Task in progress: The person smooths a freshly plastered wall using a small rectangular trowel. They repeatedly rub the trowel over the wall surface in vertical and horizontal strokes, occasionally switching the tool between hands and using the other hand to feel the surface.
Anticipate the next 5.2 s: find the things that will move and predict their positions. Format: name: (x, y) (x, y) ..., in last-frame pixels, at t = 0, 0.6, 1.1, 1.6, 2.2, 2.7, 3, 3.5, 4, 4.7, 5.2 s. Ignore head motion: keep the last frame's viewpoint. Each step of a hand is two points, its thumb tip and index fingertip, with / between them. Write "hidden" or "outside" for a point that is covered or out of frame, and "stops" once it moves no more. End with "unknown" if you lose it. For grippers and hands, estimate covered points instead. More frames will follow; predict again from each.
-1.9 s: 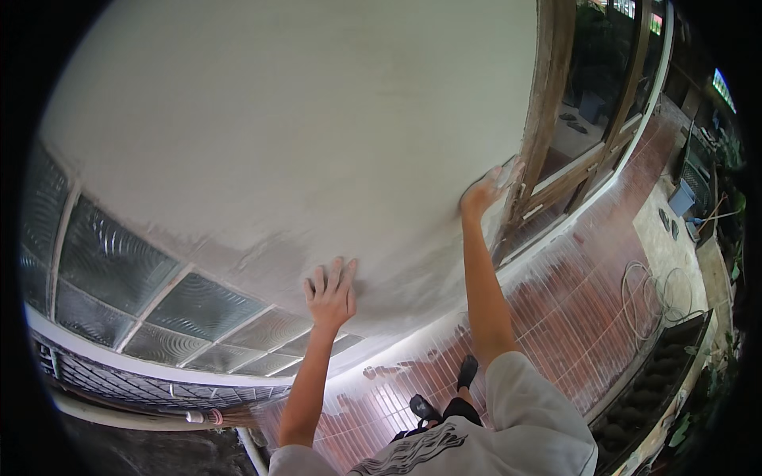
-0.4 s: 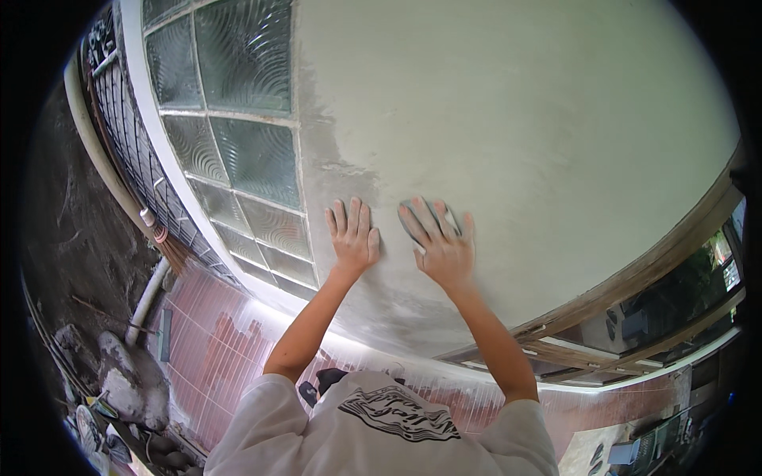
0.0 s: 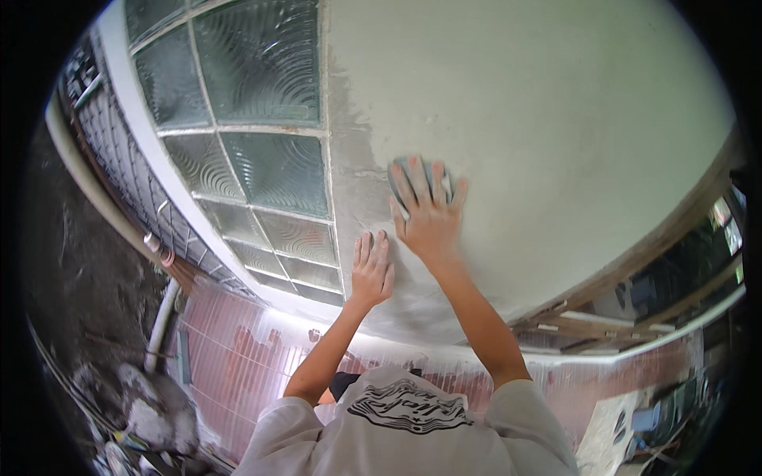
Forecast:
small gray rectangular smoothing pad: (420, 183) (443, 218) (453, 181) (435, 185) (450, 198) (448, 151) (459, 200) (461, 158) (466, 164) (423, 91) (452, 202)
left hand: (390, 265)/(383, 238) (351, 145)/(385, 117) (497, 20)/(533, 13) (500, 25)/(534, 16) (504, 28)/(531, 17) (503, 30)/(532, 17) (499, 34)/(544, 17) (507, 31)/(568, 4) (504, 27)/(565, 2) (500, 20)/outside (496, 16)/outside
right hand: (395, 199)/(391, 169) (428, 191)/(476, 192) (433, 166)/(480, 168) (408, 172)/(448, 158) (458, 183)/(496, 186) (424, 153)/(472, 150) (463, 184)/(501, 197) (438, 151)/(487, 153) (447, 143)/(497, 151) (382, 98)/(424, 72) (439, 183)/(484, 191)

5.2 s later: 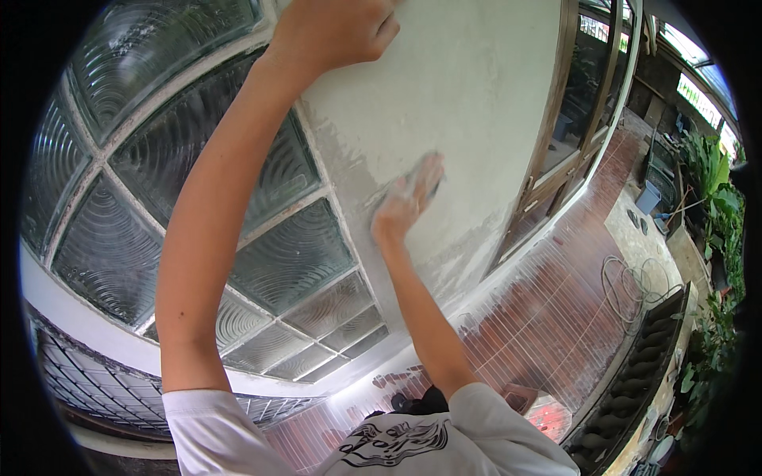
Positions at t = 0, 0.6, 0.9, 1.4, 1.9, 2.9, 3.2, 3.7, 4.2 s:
small gray rectangular smoothing pad: (419, 181) (383, 135) (413, 188) (391, 174) (355, 146) (423, 204) (361, 169) (426, 214) (384, 175)
left hand: (385, 17)/outside (384, 20)/outside (372, 24)/outside (388, 18)/outside (382, 22)/outside (333, 70)/(347, 41) (330, 65)/(338, 32) (321, 62)/(333, 24) (335, 77)/(323, 28)
right hand: (399, 175)/(432, 154) (356, 171)/(356, 129) (396, 212)/(380, 194) (393, 203)/(369, 187) (360, 183)/(333, 158) (417, 225)/(399, 204) (369, 204)/(345, 174) (415, 231)/(401, 214) (377, 202)/(360, 176)

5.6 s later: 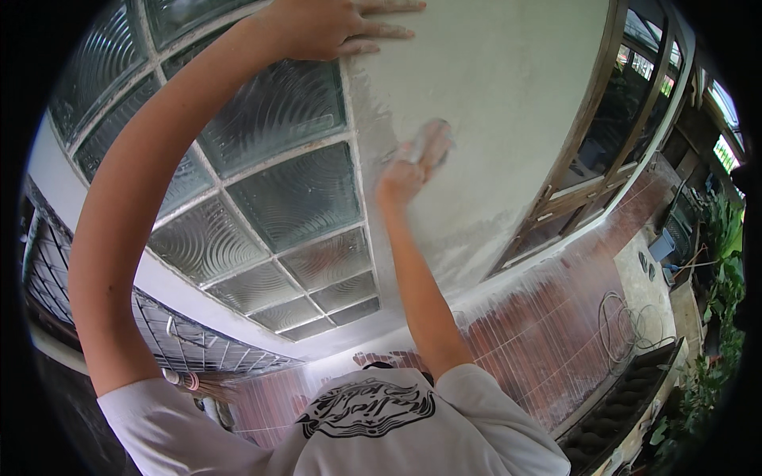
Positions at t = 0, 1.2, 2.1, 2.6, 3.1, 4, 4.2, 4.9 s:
small gray rectangular smoothing pad: (426, 146) (460, 169) (474, 198) (508, 241) (468, 243) (371, 118) (430, 144) (400, 131)
left hand: (378, 57)/(412, 33) (406, 120)/(439, 91) (420, 176)/(421, 137) (471, 239)/(463, 222) (465, 252)/(454, 241) (393, 116)/(355, 108) (434, 134)/(407, 124) (416, 125)/(385, 117)
right hand: (406, 142)/(436, 123) (450, 158)/(472, 147) (478, 208)/(476, 200) (498, 241)/(502, 250) (466, 241)/(462, 232) (550, 121)/(553, 97) (551, 125)/(550, 101) (547, 128)/(545, 105)

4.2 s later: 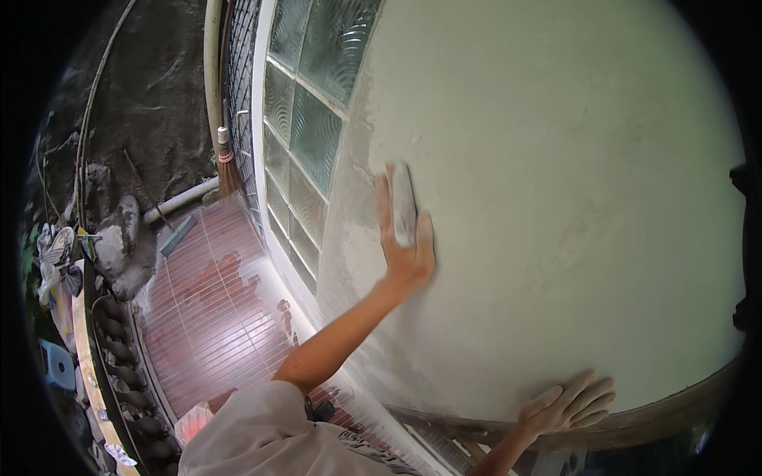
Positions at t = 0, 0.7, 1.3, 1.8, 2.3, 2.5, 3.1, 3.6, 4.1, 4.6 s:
small gray rectangular smoothing pad: (402, 205) (393, 165) (373, 85) (346, 224) (403, 163) (384, 106) (383, 112) (399, 174) (396, 246) (387, 78)
left hand: (424, 209)/(400, 164) (420, 184)/(391, 139) (400, 110)/(363, 84) (364, 228)/(349, 218) (427, 173)/(400, 121) (413, 123)/(379, 80) (413, 132)/(372, 97) (421, 184)/(392, 138) (414, 246)/(394, 204) (413, 102)/(393, 59)

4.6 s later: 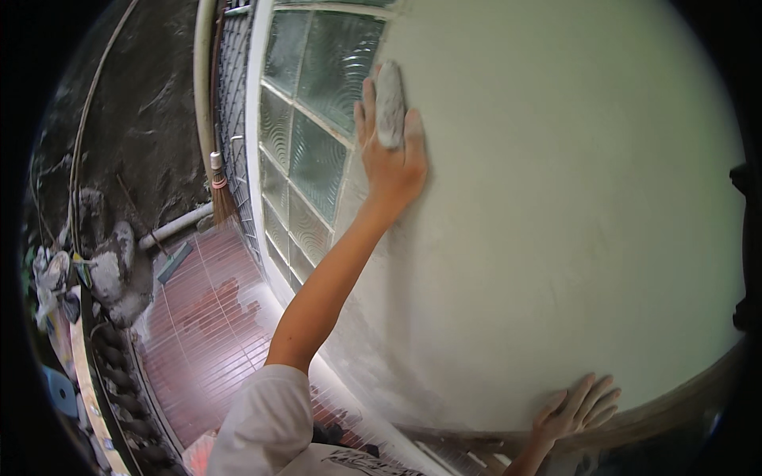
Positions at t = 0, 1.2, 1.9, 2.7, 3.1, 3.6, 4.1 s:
small gray rectangular smoothing pad: (391, 105) (463, 263) (416, 321) (679, 419) (426, 391) (450, 394) (487, 410)
left hand: (417, 128)/(396, 84) (444, 264)/(493, 276) (393, 345)/(434, 339) (437, 358)/(469, 336) (473, 399)/(494, 383) (458, 369)/(472, 356) (475, 416)/(500, 373)
right hand: (564, 393)/(593, 374) (410, 449)/(419, 429) (382, 419)/(423, 407) (634, 437)/(655, 419) (417, 406)/(407, 389) (462, 408)/(458, 391) (512, 421)/(507, 403)

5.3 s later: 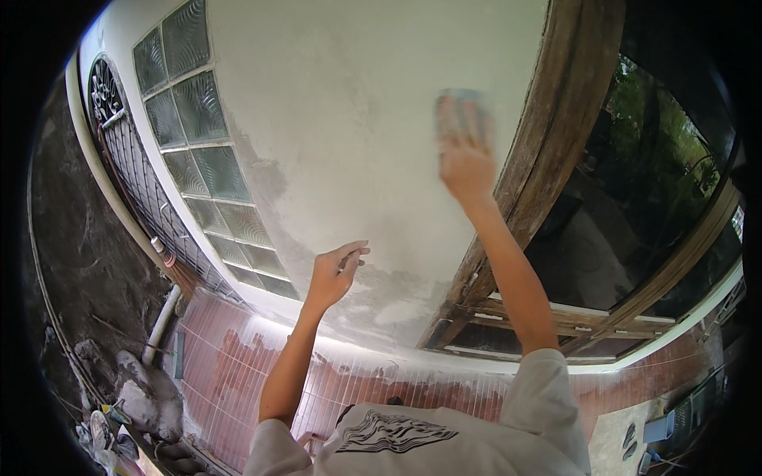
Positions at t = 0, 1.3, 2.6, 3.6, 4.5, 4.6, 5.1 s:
small gray rectangular smoothing pad: (461, 119) (468, 128) (459, 139) (431, 145) (429, 168) (438, 178) (476, 173)
left hand: (358, 253)/(365, 242) (340, 200)/(351, 195) (296, 135)/(291, 106) (296, 138)/(296, 108) (300, 142)/(310, 113) (301, 142)/(311, 113) (372, 151)/(393, 128)
right hand: (445, 141)/(445, 109) (430, 139)/(456, 116) (436, 132)/(469, 113) (403, 148)/(430, 123) (409, 169)/(427, 144) (418, 172)/(439, 149) (451, 158)/(478, 139)

